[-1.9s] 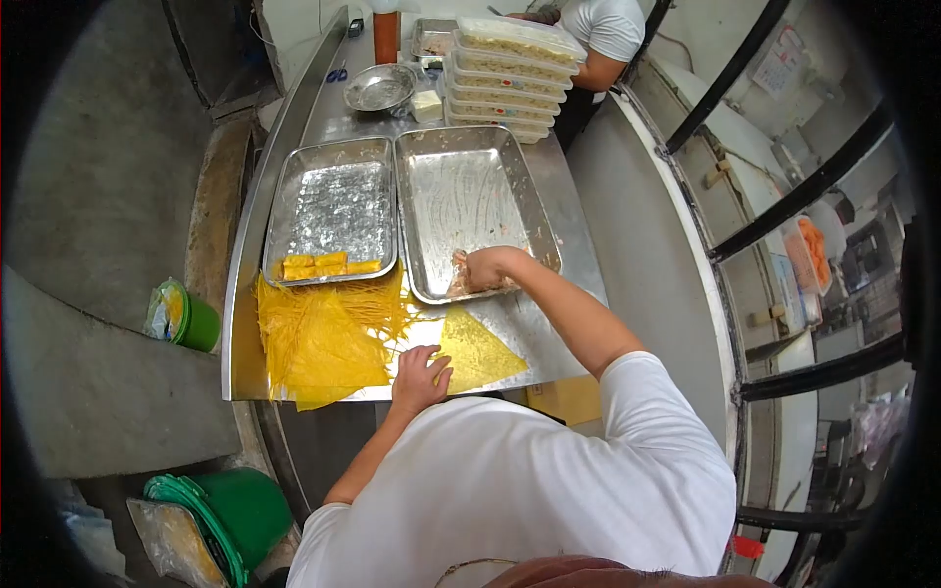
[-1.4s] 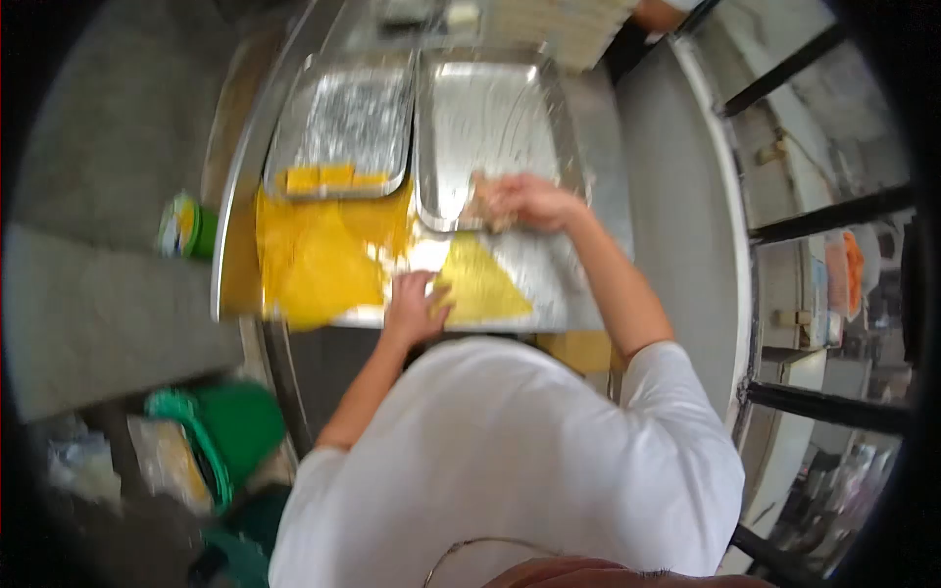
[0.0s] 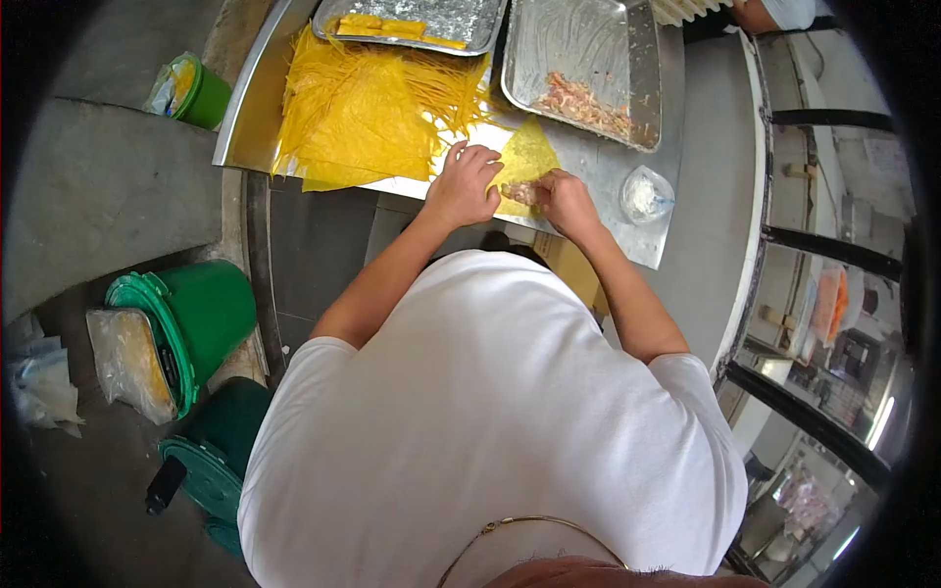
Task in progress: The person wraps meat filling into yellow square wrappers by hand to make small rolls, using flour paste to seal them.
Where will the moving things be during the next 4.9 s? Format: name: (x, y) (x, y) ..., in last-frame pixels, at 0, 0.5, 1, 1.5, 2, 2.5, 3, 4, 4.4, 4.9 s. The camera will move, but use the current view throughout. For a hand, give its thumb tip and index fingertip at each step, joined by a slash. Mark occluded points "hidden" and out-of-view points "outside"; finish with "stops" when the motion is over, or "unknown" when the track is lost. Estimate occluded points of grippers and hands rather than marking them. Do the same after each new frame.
left hand: (493, 188)/(498, 167) (493, 188)/(501, 167) (497, 184)/(505, 164) (488, 207)/(480, 190) (489, 198)/(467, 177) (487, 199)/(471, 200) (487, 195)/(473, 208) (486, 197)/(474, 196) stops
right hand: (540, 196)/(537, 187) (541, 201)/(536, 182) (562, 186)/(552, 178) (580, 165)/(569, 160) (545, 112)/(548, 109) (552, 124)/(551, 120) (562, 141)/(550, 137) (535, 187)/(539, 185) (536, 196)/(535, 186) (596, 154)/(598, 121)

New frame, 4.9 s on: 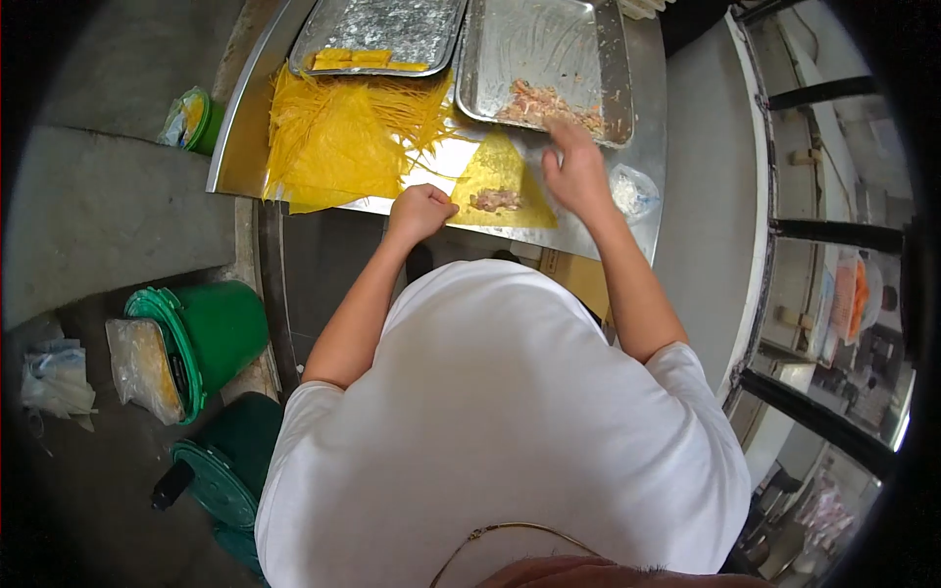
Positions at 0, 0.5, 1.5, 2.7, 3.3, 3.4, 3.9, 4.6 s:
yellow wrapper sheet: (498, 187) (498, 187) (497, 189) (509, 187) (500, 188) (500, 189) (500, 214) (503, 199)
left hand: (454, 210)/(444, 209) (452, 209)/(443, 210) (460, 215)/(450, 217) (494, 226)/(493, 204) (492, 231)/(505, 182) (485, 240)/(504, 186) (478, 233)/(504, 215) (496, 223)/(497, 207)
right hand: (549, 153)/(548, 119) (587, 176)/(593, 133) (530, 220)/(533, 221) (518, 207)/(521, 197) (503, 227)/(499, 210) (503, 235)/(496, 209) (515, 244)/(508, 214) (507, 224)/(509, 212)

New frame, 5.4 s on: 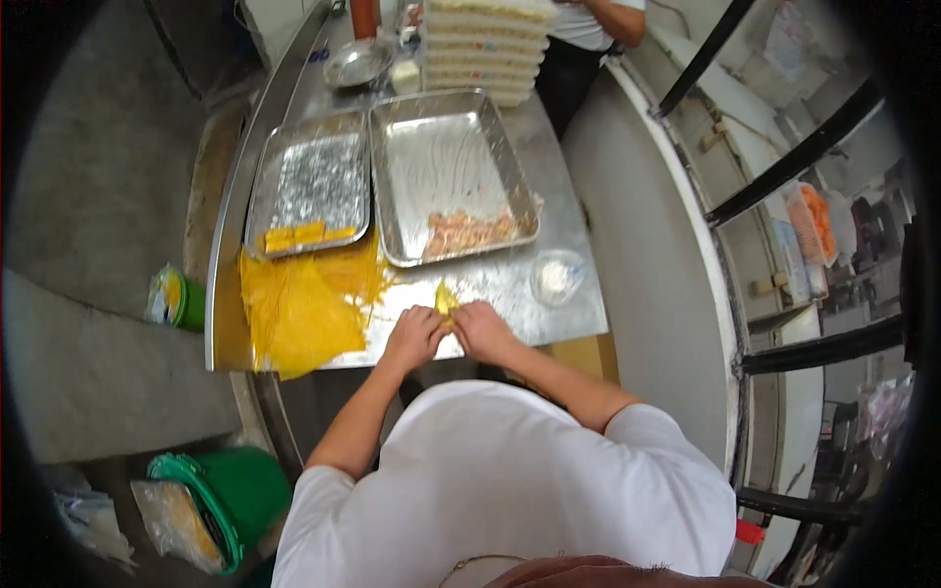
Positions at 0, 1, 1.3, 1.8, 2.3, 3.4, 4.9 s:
right hand: (456, 326)/(455, 319) (559, 297)/(561, 274) (557, 295)/(555, 271) (563, 295)/(558, 270) (564, 286)/(556, 261) (570, 302)/(559, 275) (456, 326)/(451, 309)

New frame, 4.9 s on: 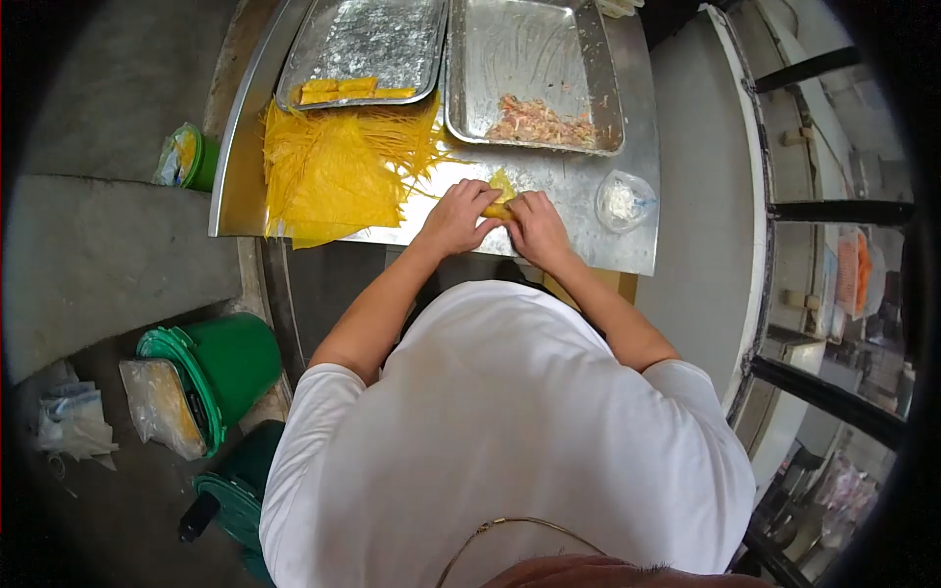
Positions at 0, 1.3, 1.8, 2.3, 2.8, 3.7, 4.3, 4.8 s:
yellow wrapper sheet: (498, 206) (506, 179) (498, 179) (490, 181) (476, 181) (407, 93) (397, 84) (396, 83)
left hand: (499, 217)/(499, 197) (468, 215)/(470, 191) (433, 227)/(434, 211) (431, 230)/(427, 212) (416, 180)/(406, 155) (230, 119)/(220, 108) (233, 120)/(225, 105) (247, 108)/(217, 103)
right hand: (509, 223)/(509, 204) (519, 201)/(534, 198) (509, 195)/(508, 172) (515, 188)/(506, 158) (484, 171)/(473, 168) (387, 90)/(391, 88) (382, 81)/(381, 64) (476, 187)/(472, 169)

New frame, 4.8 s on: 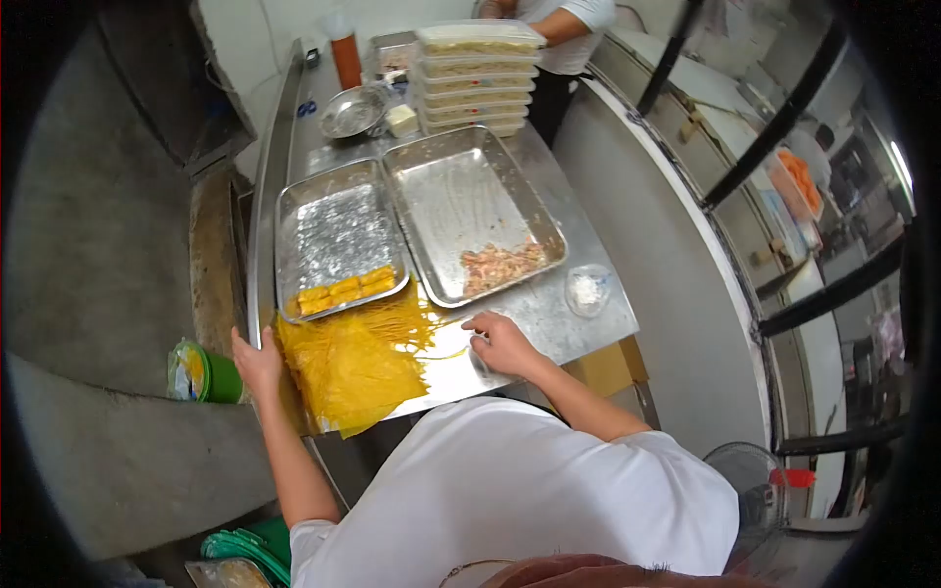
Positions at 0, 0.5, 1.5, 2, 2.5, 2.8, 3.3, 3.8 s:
left hand: (265, 327)/(234, 325) (279, 331)/(243, 332) (273, 332)/(241, 332) (274, 333)/(241, 333) (269, 348)/(251, 344) (400, 392)/(387, 383) (394, 389)/(391, 386) (405, 397)/(395, 388)
right hand: (477, 340)/(467, 327) (572, 349)/(562, 340) (508, 358)/(495, 348) (507, 328)/(496, 316) (509, 316)/(496, 303) (504, 323)/(492, 311) (504, 336)/(492, 323) (501, 348)/(490, 335)

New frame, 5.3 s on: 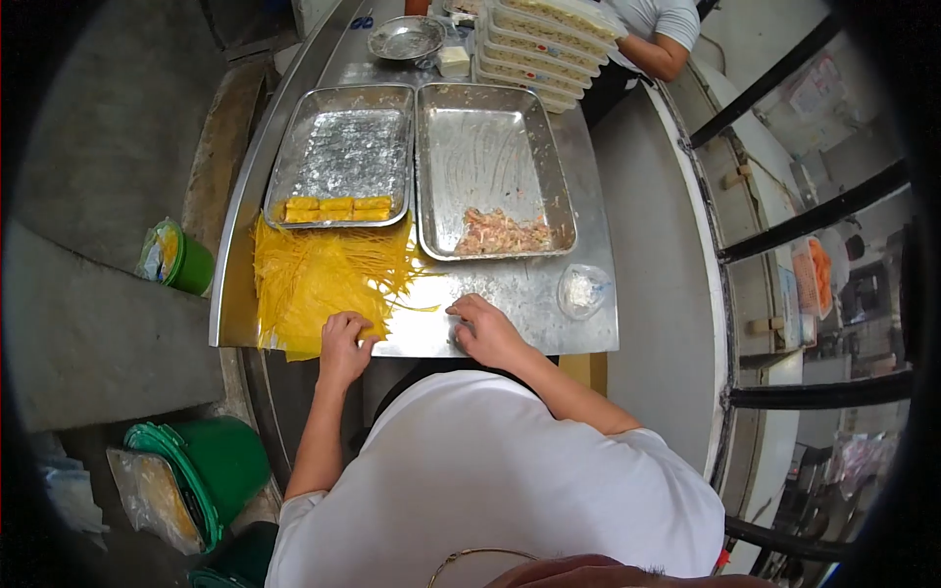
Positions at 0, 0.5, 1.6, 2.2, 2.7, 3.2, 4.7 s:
yellow wrapper sheet: (326, 301) (329, 299) (325, 286) (327, 294) (367, 281) (465, 319) (483, 323)
thin yellow wrapper strip: (418, 309) (418, 309) (399, 304) hidden hidden hidden hidden
left hand: (375, 339)/(369, 328) (367, 326)/(366, 325) (313, 295)/(316, 293) (362, 323)/(355, 316) (352, 323)/(341, 312) (356, 316)/(344, 294) (479, 291)/(470, 266)
right hand: (462, 328)/(451, 312) (462, 339)/(451, 323) (417, 309)/(410, 303) (363, 293)/(367, 295) (406, 295)/(409, 300) (514, 317)/(511, 318) (530, 326)/(532, 328)

